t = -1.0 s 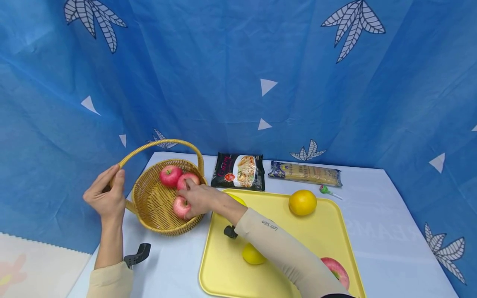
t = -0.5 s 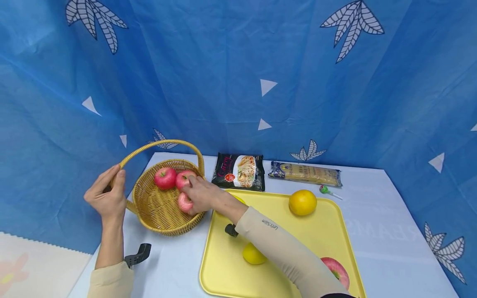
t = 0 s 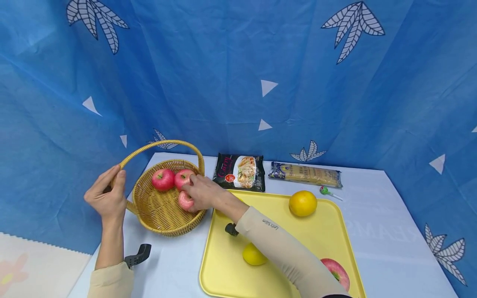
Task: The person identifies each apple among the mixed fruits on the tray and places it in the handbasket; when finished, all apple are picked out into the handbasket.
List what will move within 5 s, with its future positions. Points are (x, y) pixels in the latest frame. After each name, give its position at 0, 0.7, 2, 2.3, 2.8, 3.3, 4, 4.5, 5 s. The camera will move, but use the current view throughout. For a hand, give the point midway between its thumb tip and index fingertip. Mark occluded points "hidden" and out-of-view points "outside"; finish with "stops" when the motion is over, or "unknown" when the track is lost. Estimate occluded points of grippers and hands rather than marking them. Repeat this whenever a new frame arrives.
right hand: (184, 202) (185, 197) (200, 198) (210, 202) (239, 209) (276, 221) (323, 257) (333, 276) (327, 284)

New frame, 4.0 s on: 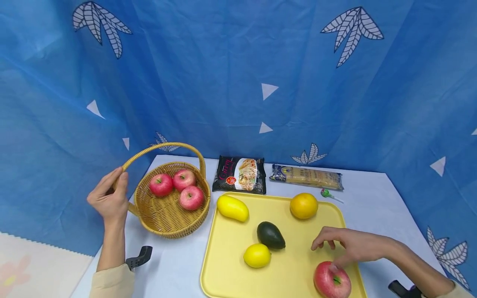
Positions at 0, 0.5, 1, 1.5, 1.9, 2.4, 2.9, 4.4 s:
large red apple: (332, 281) (330, 280) (329, 279) (328, 279) (324, 277) (317, 269) (310, 259) (287, 248)
right hand: (324, 260) (334, 279) (328, 287) (328, 285) (325, 280) (317, 273) (310, 264) (286, 252)

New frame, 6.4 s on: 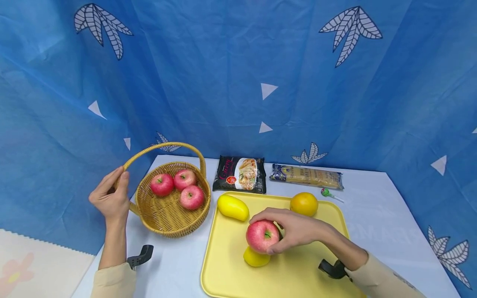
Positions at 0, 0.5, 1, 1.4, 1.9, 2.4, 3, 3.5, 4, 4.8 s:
large red apple: (262, 237) (254, 234) (247, 230) (241, 227) (232, 223) (226, 220) (213, 217) (204, 215) (195, 213) (180, 216)
right hand: (259, 240) (251, 238) (242, 235) (236, 231) (228, 227) (221, 224) (207, 221) (197, 219) (187, 217) (172, 219)

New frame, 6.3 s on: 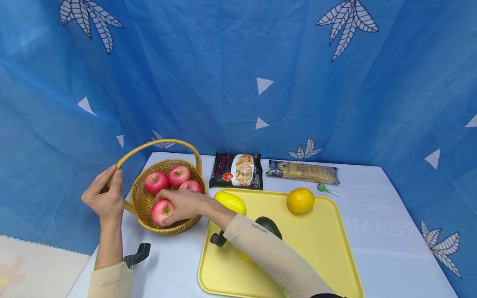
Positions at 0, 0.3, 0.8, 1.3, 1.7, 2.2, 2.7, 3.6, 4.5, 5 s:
right hand: (155, 215) (155, 217) (153, 218) (160, 208) (160, 208) (164, 204) (167, 209) (201, 208) (230, 197) (245, 189)

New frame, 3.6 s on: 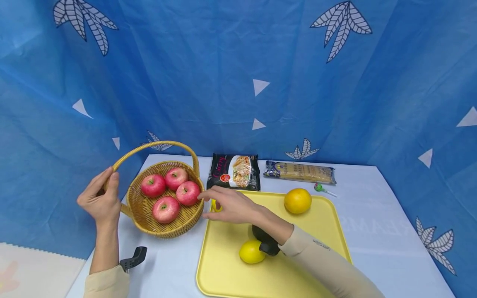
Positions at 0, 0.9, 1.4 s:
right hand: (199, 210) (227, 199) (242, 190)

